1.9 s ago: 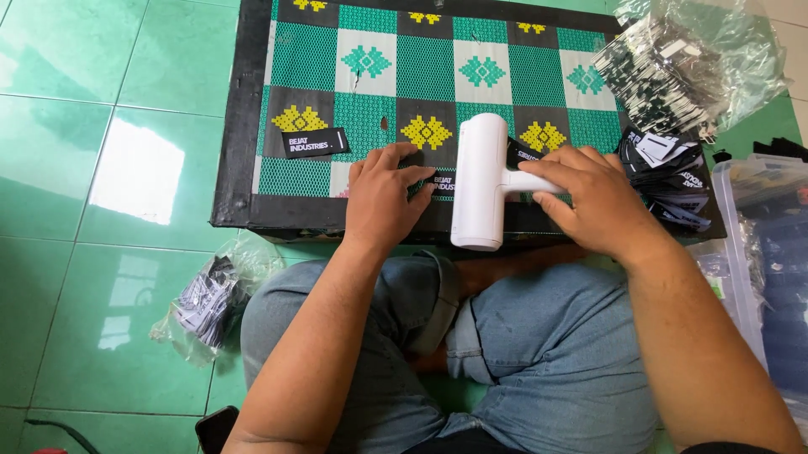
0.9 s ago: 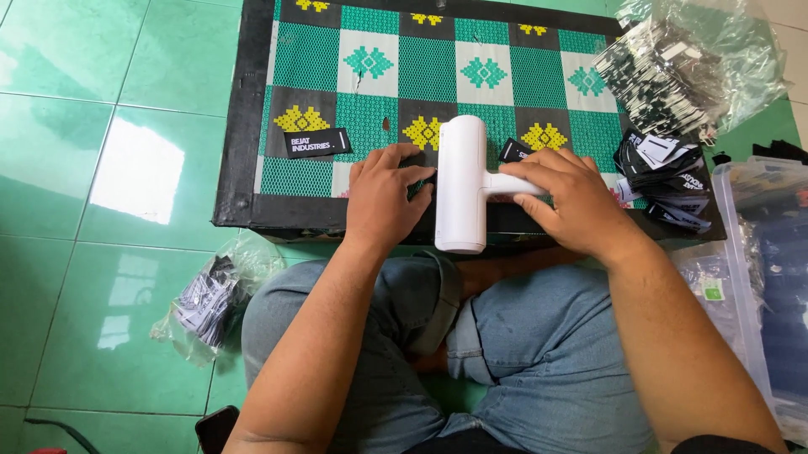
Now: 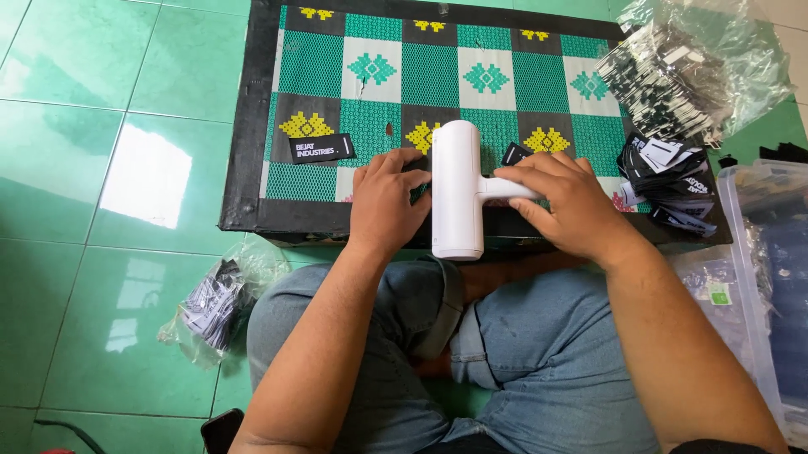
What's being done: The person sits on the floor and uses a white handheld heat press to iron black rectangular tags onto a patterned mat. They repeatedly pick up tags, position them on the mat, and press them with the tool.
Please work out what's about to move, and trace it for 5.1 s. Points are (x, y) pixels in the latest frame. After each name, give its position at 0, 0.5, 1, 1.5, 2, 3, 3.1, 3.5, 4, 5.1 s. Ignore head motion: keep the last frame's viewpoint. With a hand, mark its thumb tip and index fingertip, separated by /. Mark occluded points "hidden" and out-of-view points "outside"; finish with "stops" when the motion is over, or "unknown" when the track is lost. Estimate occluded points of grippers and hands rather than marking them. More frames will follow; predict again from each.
white T-shaped handheld press: (458, 189) (475, 192) (478, 187) (470, 189) (514, 177) (456, 194) (451, 195) (461, 194) (495, 191) (499, 191)
black tag with white lettering: (427, 189) (442, 188) (444, 187) (438, 187) (457, 185) (438, 191) (436, 192) (429, 194) (445, 193) (447, 192)
left hand: (427, 196)/(429, 180) (428, 194)/(432, 177) (430, 193)/(432, 177) (429, 194)/(432, 178) (439, 184)/(429, 162) (420, 197)/(420, 184) (419, 198)/(420, 186) (421, 195)/(423, 185) stops
right hand: (513, 202)/(499, 173) (528, 205)/(516, 177) (535, 200)/(520, 171) (524, 203)/(513, 175) (574, 197)/(559, 165) (510, 208)/(500, 180) (505, 208)/(492, 180) (514, 207)/(500, 181) (550, 206)/(535, 175) (555, 205)/(540, 176)

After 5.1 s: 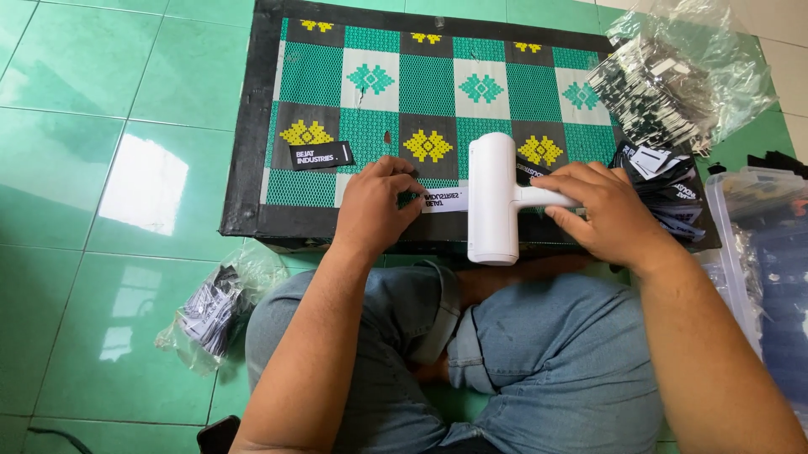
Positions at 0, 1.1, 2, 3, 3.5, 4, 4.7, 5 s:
white T-shaped handheld press: (494, 198) (490, 200) (454, 201) (506, 184) (533, 174) (560, 172) (529, 185) (526, 188)
black tag with white lettering: (443, 199) (439, 201) hidden (395, 171) (356, 164) (317, 157) stops
black tag with white lettering: (530, 170) (530, 170) (530, 170) (530, 170) (524, 166) (518, 163) (441, 216) (441, 210)
left hand: (422, 201)/(421, 190) (416, 205)/(416, 195) (415, 199)/(417, 188) (368, 185)/(371, 178) (363, 146)/(358, 129) (504, 160)/(497, 157) (440, 195)/(457, 190) (442, 181)/(442, 162)
right hand: (548, 211)/(533, 183) (543, 212)/(531, 186) (507, 216)/(495, 189) (557, 208)/(552, 178) (585, 201)/(579, 168) (615, 202)/(611, 166) (583, 208)/(574, 177) (575, 212)/(571, 182)

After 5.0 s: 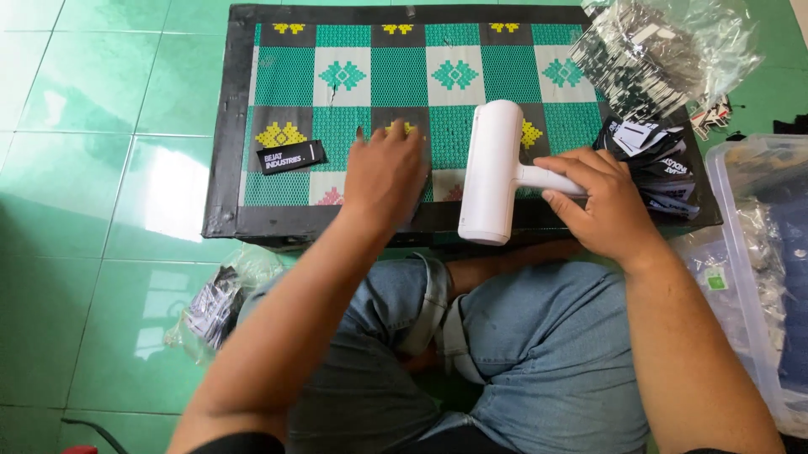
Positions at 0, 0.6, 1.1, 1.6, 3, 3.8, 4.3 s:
white T-shaped handheld press: (492, 173) (473, 179) (459, 177) (429, 180) (410, 188) (464, 174) (424, 181)
black tag with white lettering: (407, 200) (404, 187) (405, 184) (393, 187) (378, 191) (408, 185) (389, 186)
left hand: (415, 171)/(413, 151) (394, 190)/(391, 177) (395, 186)/(397, 172) (396, 188)/(398, 179) stops
right hand: (544, 194)/(537, 164) (524, 198)/(516, 170) (510, 196)/(503, 167) (480, 193)/(469, 164) (463, 197)/(448, 169) (516, 186)/(504, 160) (476, 192)/(462, 165)

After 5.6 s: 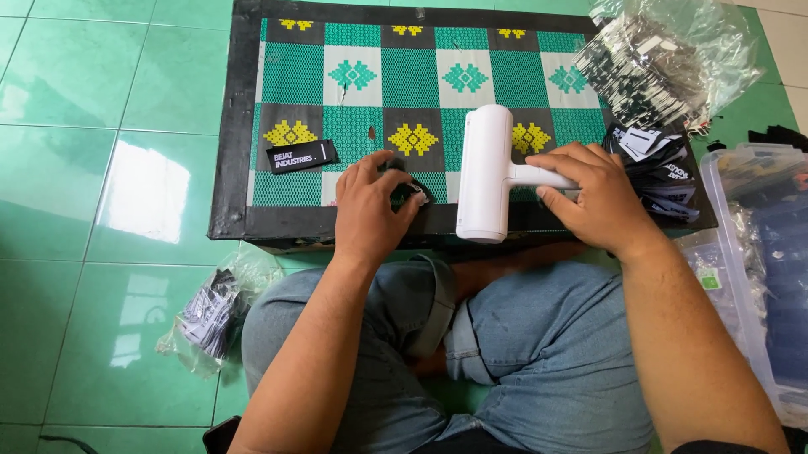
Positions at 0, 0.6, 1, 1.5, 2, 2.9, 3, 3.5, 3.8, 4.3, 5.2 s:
white T-shaped handheld press: (487, 173) (474, 175) (436, 184) (454, 180) (465, 176) (454, 182) (466, 179) (433, 186) (464, 179) (485, 167) (422, 187)
black tag with white lettering: (410, 190) (417, 174) (403, 186) (413, 178) (411, 181) (417, 190) (421, 190) (399, 191) (419, 190) stops
left hand: (415, 196)/(407, 175) (400, 185)/(401, 174) (406, 195)/(409, 184) (402, 197)/(404, 179) (397, 190)/(402, 173) (398, 191)/(399, 183) (398, 191)/(398, 183) (397, 191)/(397, 181) (397, 189)/(396, 178) (390, 186)/(391, 182) (389, 191)/(393, 183)
right hand: (539, 191)/(531, 161) (527, 193)/(517, 165) (490, 196)/(474, 169) (506, 191)/(493, 169) (518, 190)/(506, 165) (508, 190)/(493, 168) (518, 186)/(504, 164) (486, 194)/(472, 170) (516, 188)/(502, 166) (537, 186)/(528, 156) (477, 196)/(460, 170)

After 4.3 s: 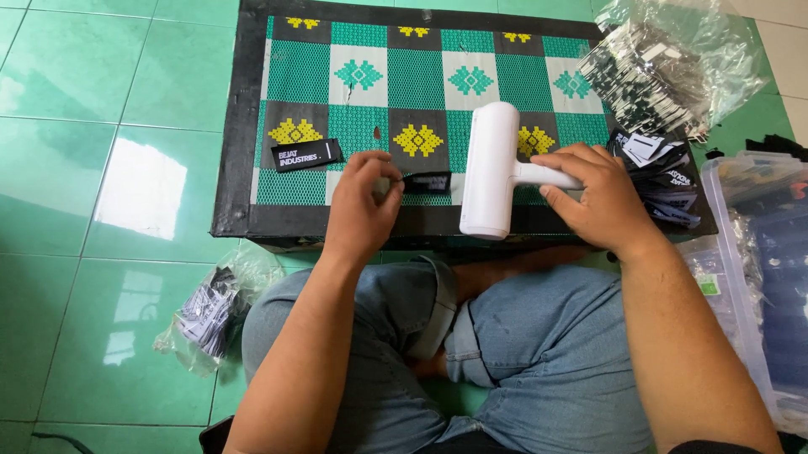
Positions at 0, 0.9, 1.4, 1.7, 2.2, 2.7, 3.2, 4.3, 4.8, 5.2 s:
white T-shaped handheld press: (491, 170) (428, 188) (461, 180) (433, 191) (466, 184) (434, 193) (473, 185) (473, 184) (488, 169) (489, 168)
black tag with white lettering: (425, 183) (421, 187) (419, 189) (400, 190) (421, 188) (402, 192) (394, 177) (436, 221) (445, 198) (450, 181)
left hand: (396, 187)/(397, 183) (394, 192)/(399, 183) (396, 192)/(402, 184) (395, 193)/(400, 183) (396, 192)/(401, 184) (396, 192)/(400, 184) (408, 193)/(393, 195) (406, 188)/(428, 180) (419, 200)/(429, 195) (433, 196)/(447, 191)
right hand: (542, 190)/(534, 160) (483, 199)/(467, 172) (513, 192)/(500, 165) (487, 200)/(471, 174) (518, 195)/(503, 170) (488, 201)/(472, 176) (524, 196)/(513, 172) (523, 200)/(515, 174) (538, 190)/(532, 161) (538, 189)/(533, 160)

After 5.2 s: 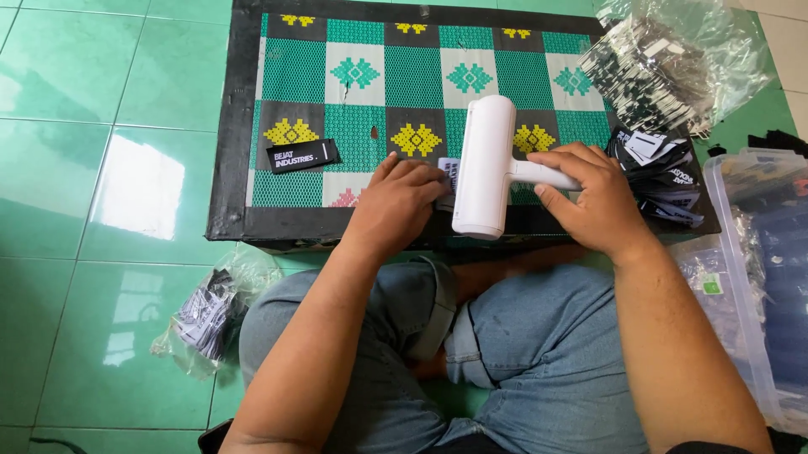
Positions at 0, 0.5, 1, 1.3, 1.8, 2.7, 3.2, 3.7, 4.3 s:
white T-shaped handheld press: (486, 166) (475, 174) (461, 179) (448, 183) (461, 183) (463, 187) (446, 186) (477, 182) (447, 187)
black tag with white lettering: (447, 180) (428, 185) (423, 183) (415, 182) (425, 185) (423, 186) (413, 184) (427, 186) (414, 183)
left hand: (429, 195)/(444, 190) (425, 189)/(410, 182) (415, 188)/(417, 175) (413, 184)/(408, 177) stops
right hand: (537, 187)/(531, 158) (526, 192)/(519, 164) (512, 196)/(503, 169) (501, 198)/(488, 172) (514, 194)/(502, 170) (516, 195)/(502, 171) (500, 197)/(485, 171) (529, 192)/(515, 167) (501, 197)/(487, 173)

